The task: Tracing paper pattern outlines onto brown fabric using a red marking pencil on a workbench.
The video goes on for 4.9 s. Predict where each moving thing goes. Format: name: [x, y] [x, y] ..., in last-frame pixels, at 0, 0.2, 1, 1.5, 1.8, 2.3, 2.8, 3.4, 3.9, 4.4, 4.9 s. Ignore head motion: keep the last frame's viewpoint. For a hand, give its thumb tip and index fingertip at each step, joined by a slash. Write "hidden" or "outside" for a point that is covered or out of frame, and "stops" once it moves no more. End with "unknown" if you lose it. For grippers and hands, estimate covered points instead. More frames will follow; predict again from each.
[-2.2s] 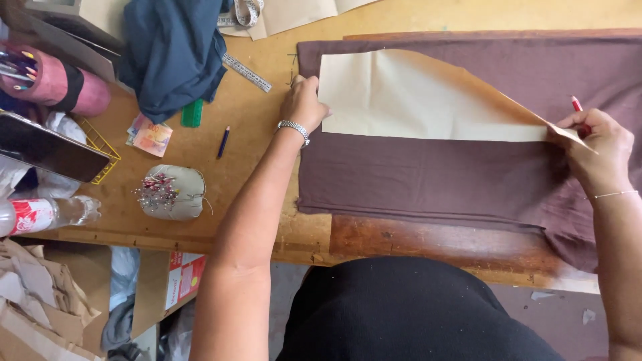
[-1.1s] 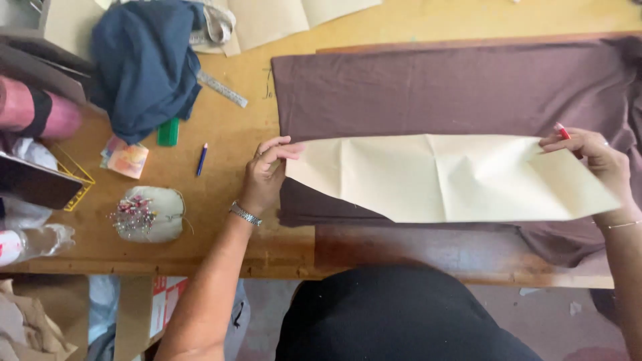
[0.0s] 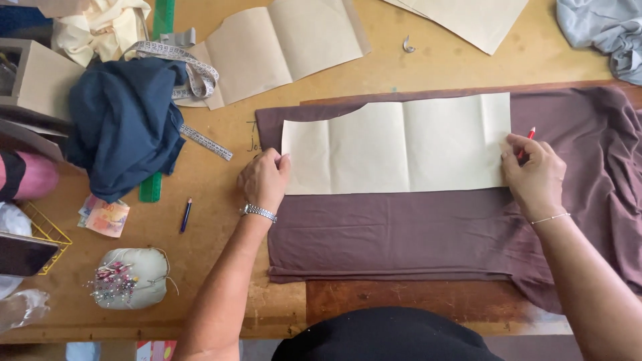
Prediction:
cream paper pattern piece: [401, 145] [401, 145] [410, 148] [407, 148] [398, 149] [391, 146] [385, 145] [394, 151] stops
red marking pencil: [529, 140] [528, 139] [527, 153] [522, 147] [519, 143] [520, 143] [514, 133] [608, 211] [489, 247] [482, 274] [478, 260]
brown fabric: [451, 201] [451, 201] [451, 201] [451, 201] [451, 201] [451, 201] [451, 201] [451, 201] [451, 201] [455, 214] [451, 206]
left hand: [284, 157]/[276, 171] [284, 156]/[276, 170] [391, 193]/[376, 150] [341, 174]/[317, 141] [365, 174]/[345, 140] [434, 172]/[426, 128] [431, 173]/[426, 127] [431, 173]/[430, 128] [433, 174]/[429, 131] [431, 175]/[428, 131] [445, 266]/[438, 265]
right hand: [508, 152]/[509, 140] [507, 151]/[507, 139] [512, 152]/[511, 138] [505, 152]/[505, 139] [499, 158]/[500, 141] [505, 155]/[505, 141] [479, 162]/[496, 131] [569, 225]/[588, 201] [487, 263]/[484, 252] [472, 288]/[471, 274] [471, 274]/[472, 271]

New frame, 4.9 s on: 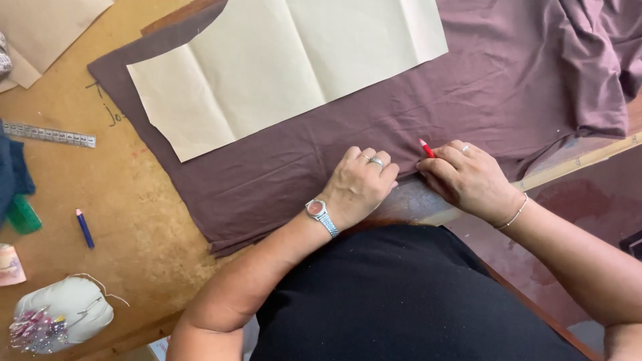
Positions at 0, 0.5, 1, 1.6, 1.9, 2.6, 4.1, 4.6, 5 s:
cream paper pattern piece: [299, 55] [299, 55] [299, 55] [299, 55] [299, 55] [299, 55] outside outside outside
red marking pencil: [428, 150] [435, 159] [437, 145] [459, 148] [457, 151] [474, 162] hidden hidden hidden
brown fabric: [391, 95] [390, 93] [391, 89] [398, 89] [400, 90] [402, 91] [369, 75] [361, 75] [348, 67]
left hand: [394, 171]/[387, 173] [385, 181]/[384, 191] [399, 181]/[394, 169] [397, 164]/[392, 173] [402, 172]/[397, 182] [400, 186]/[402, 186] [297, 197]/[289, 182] [295, 215]/[295, 207] [252, 235]/[256, 221]
right hand: [424, 169]/[425, 165] [423, 179]/[426, 170] [432, 162]/[428, 159] [448, 162]/[443, 159] [445, 169]/[449, 163] [466, 170]/[459, 166] outside outside unknown

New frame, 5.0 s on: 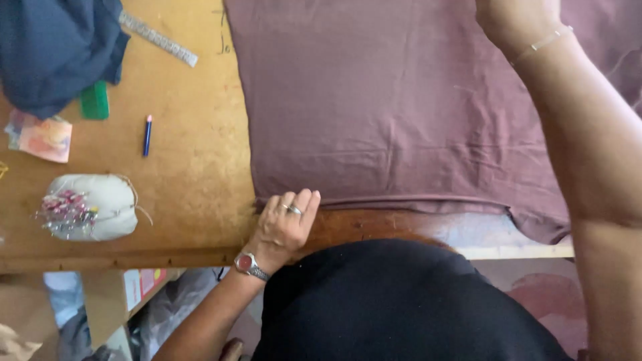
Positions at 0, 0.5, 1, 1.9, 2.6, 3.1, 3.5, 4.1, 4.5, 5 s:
brown fabric: [451, 90] [440, 109] [470, 115] [461, 115] [459, 113] [453, 113] [463, 120] [463, 120] [449, 97] [458, 114]
left hand: [308, 204]/[316, 193] [271, 200]/[274, 206] [253, 189]/[259, 197] [269, 214]/[283, 215] [259, 223]/[271, 221] [270, 221]/[275, 222] [339, 195]/[330, 166] [350, 158]/[338, 141] [337, 133]/[326, 121] [332, 133]/[313, 93]

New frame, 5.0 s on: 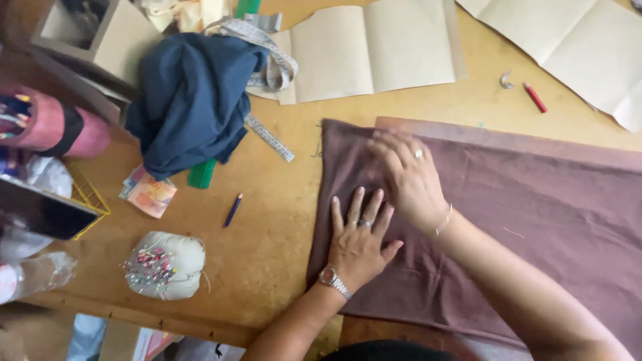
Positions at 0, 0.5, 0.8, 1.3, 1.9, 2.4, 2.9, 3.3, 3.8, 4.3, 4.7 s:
brown fabric: [507, 241] [507, 241] [506, 246] [516, 249] [522, 246] [499, 249] [503, 244] [514, 245] stops
left hand: [400, 242]/[390, 205] [418, 242]/[409, 209] [469, 223]/[463, 210] [470, 221]/[471, 198] [492, 221]/[490, 195] [570, 167]/[561, 169] [587, 150]/[583, 148] [544, 220]/[557, 193] [441, 203]/[425, 163] [470, 198]/[467, 149] [444, 197]/[441, 148]
right hand: [370, 179]/[371, 147] [548, 229]/[563, 205] [486, 152]/[487, 145] [461, 163]/[470, 146] [511, 255]/[520, 232] [539, 237]/[568, 216] [540, 235]/[574, 210] [538, 240]/[586, 209] [638, 212]/outside [556, 200]/[591, 167] [515, 199]/[544, 161]

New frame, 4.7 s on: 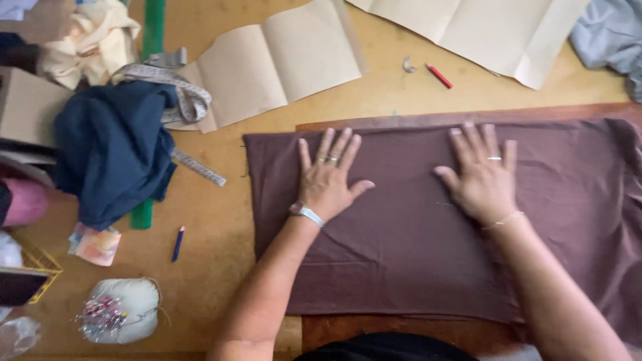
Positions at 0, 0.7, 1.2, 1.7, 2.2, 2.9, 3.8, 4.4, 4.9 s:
brown fabric: [451, 219] [443, 214] [443, 216] [443, 216] [436, 213] [421, 220] [426, 212] [432, 212] [430, 216]
left hand: [370, 186]/[356, 140] [270, 131]/[261, 135] [345, 179]/[341, 154] [339, 157]/[330, 125] [274, 149]/[263, 142] [282, 177]/[273, 155] [280, 155]/[272, 139] [256, 147]/[250, 150] [244, 140]/[241, 141]
right hand: [439, 174]/[457, 132] [318, 195]/[328, 148] [350, 188]/[366, 139] [438, 165]/[462, 125] [372, 205]/[371, 166] [289, 143]/[286, 137] [314, 216]/[313, 175] [319, 233]/[310, 195] [319, 234]/[310, 195]

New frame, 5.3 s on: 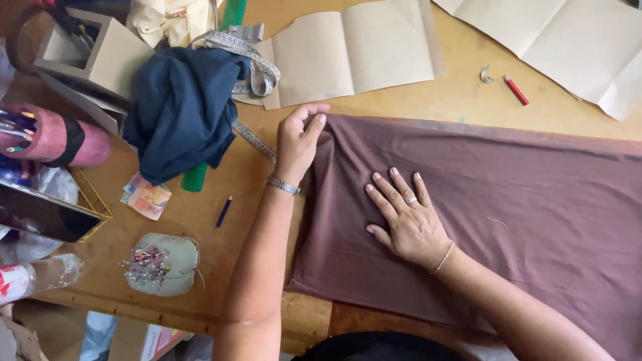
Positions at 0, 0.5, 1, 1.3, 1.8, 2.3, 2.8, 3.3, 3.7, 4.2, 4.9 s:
left hand: [321, 119]/[327, 108] [320, 134]/[318, 107] [316, 145]/[316, 115] [384, 169]/[382, 144] [403, 170]/[392, 131] [367, 151]/[349, 113] [384, 186]/[372, 144] [333, 222]/[324, 197] [319, 299]/[320, 293] [315, 289]/[316, 293] [298, 310]/[302, 324]
right hand: [368, 231]/[367, 188] [356, 223]/[361, 173] [353, 194]/[370, 146] [380, 178]/[388, 137] [420, 180]/[443, 138] [569, 172]/[611, 143] [579, 210]/[618, 180] [567, 270]/[600, 250] [355, 196]/[349, 162] [347, 197]/[346, 161] [348, 198]/[347, 159]

